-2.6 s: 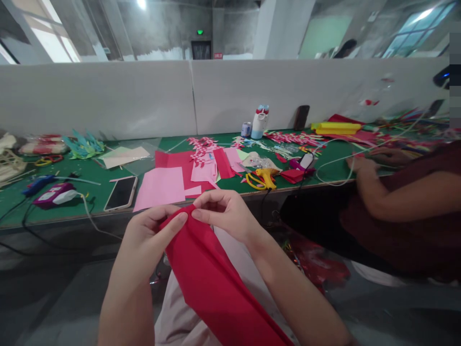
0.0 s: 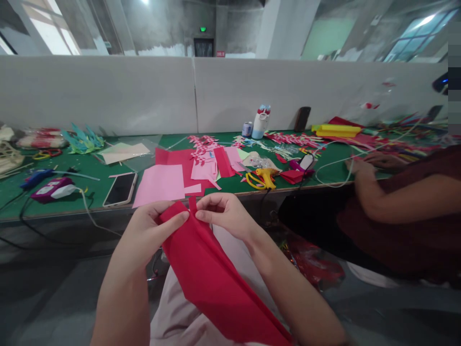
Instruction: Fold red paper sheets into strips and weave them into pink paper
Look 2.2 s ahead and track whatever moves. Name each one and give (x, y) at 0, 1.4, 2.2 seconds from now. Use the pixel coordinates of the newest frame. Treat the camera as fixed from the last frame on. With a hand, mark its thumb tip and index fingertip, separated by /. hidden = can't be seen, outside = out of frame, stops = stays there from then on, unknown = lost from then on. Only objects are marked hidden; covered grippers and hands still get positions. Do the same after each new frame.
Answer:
right hand: (194, 218)/(197, 210) (193, 220)/(197, 215) (198, 224)/(200, 219)

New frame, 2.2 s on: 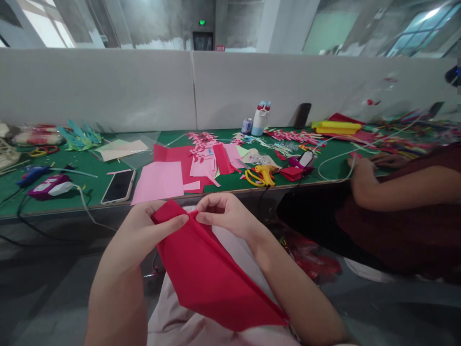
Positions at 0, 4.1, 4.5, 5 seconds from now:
folded red paper sheet: (212, 274) (222, 250) (223, 251) (215, 244)
left hand: (190, 214)/(182, 220) (173, 219)/(174, 220) (195, 238)/(194, 249) (189, 226)/(192, 236)
right hand: (195, 221)/(198, 215) (235, 213)/(229, 190) (203, 217)/(202, 220) (199, 215)/(199, 218)

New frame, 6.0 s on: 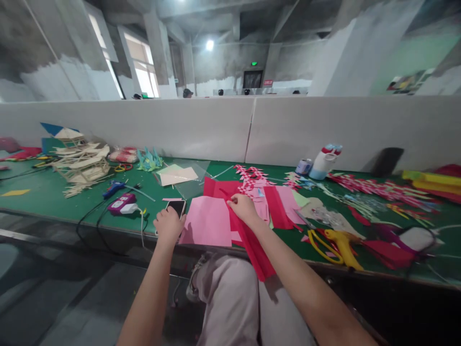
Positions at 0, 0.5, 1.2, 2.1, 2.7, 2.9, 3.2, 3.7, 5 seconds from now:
folded red paper sheet: (252, 233) (243, 225) stops
smartphone: (173, 211) (173, 212) (188, 220) (201, 227) (200, 228) (199, 228) (198, 228) stops
left hand: (184, 215)/(174, 210) (184, 213)/(168, 210) (190, 216)/(177, 211) (199, 242)/(190, 219) (200, 243)/(191, 219) (196, 241)/(190, 221) (195, 241)/(187, 222) (198, 240)/(193, 223) (189, 249)/(182, 224)
right hand: (229, 201)/(229, 201) (217, 204)/(216, 200) (193, 218)/(190, 211) (201, 227)/(204, 216) (200, 228)/(203, 216) (205, 233)/(202, 215) (207, 234)/(202, 212) (204, 234)/(200, 215) (205, 227)/(202, 216)

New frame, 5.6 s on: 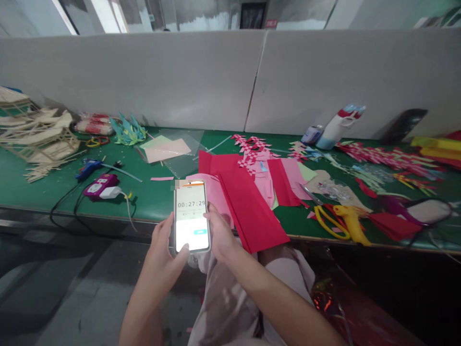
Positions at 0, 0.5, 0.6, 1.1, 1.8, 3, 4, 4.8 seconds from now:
smartphone: (192, 217) (191, 217) (191, 217) (191, 216) (189, 215) (189, 216) (186, 221) (183, 221)
left hand: (183, 241)/(175, 211) (182, 242)/(175, 212) (182, 242)/(175, 212) (181, 242)/(175, 212) (191, 229)/(174, 211) (187, 230)/(173, 211) (180, 220)/(172, 198) (188, 218)/(165, 202)
right hand: (203, 215)/(198, 202) (203, 216)/(197, 202) (203, 216)/(197, 202) (203, 215)/(197, 201) (200, 218)/(195, 201) (201, 218)/(195, 204) (198, 222)/(192, 203) (196, 222)/(188, 203)

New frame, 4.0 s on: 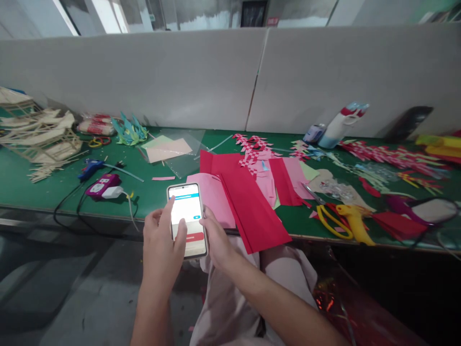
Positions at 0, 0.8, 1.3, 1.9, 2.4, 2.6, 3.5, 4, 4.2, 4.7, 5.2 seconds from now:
smartphone: (187, 221) (184, 220) (186, 219) (188, 218) (188, 218) (188, 218) (186, 211) (175, 200) (170, 197) stops
left hand: (182, 219)/(174, 198) (189, 217)/(167, 202) (179, 219)/(166, 205) (177, 230)/(169, 211) (178, 230)/(169, 210) (178, 230)/(168, 210) (195, 226)/(174, 203) (181, 213)/(158, 199) (178, 207)/(156, 196) (178, 203)/(161, 197) (179, 203)/(159, 191)
right hand: (199, 221)/(193, 202) (197, 222)/(189, 203) (199, 218)/(192, 202) (201, 214)/(193, 201) (200, 214)/(193, 201) (200, 215)/(193, 202) (199, 208)/(187, 201) (189, 200)/(172, 204) unknown

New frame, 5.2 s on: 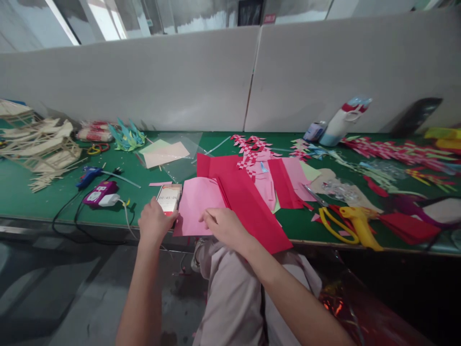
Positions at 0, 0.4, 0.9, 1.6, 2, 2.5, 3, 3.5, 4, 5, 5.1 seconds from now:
folded red paper sheet: (246, 210) (247, 211) (246, 211) (246, 210) (249, 217) (266, 292) (295, 344) outside (304, 345) (300, 343) (299, 337)
left hand: (175, 210)/(155, 198) (177, 215)/(165, 206) (196, 220)/(193, 213) (205, 220)/(203, 213) (223, 220)/(220, 209) (261, 265)/(251, 255) (303, 336)/(287, 321) (318, 322)/(302, 313) (308, 303)/(295, 293) (303, 299)/(287, 288) (303, 302)/(287, 289)
right hand: (204, 213)/(198, 223) (230, 209)/(233, 219) (227, 217)/(233, 219) (232, 220)/(232, 212) (248, 235)/(247, 218) outside/(271, 316) outside/(297, 320) (323, 329)/(310, 305) (317, 316)/(305, 297) (310, 320)/(301, 299) (310, 319)/(301, 300)

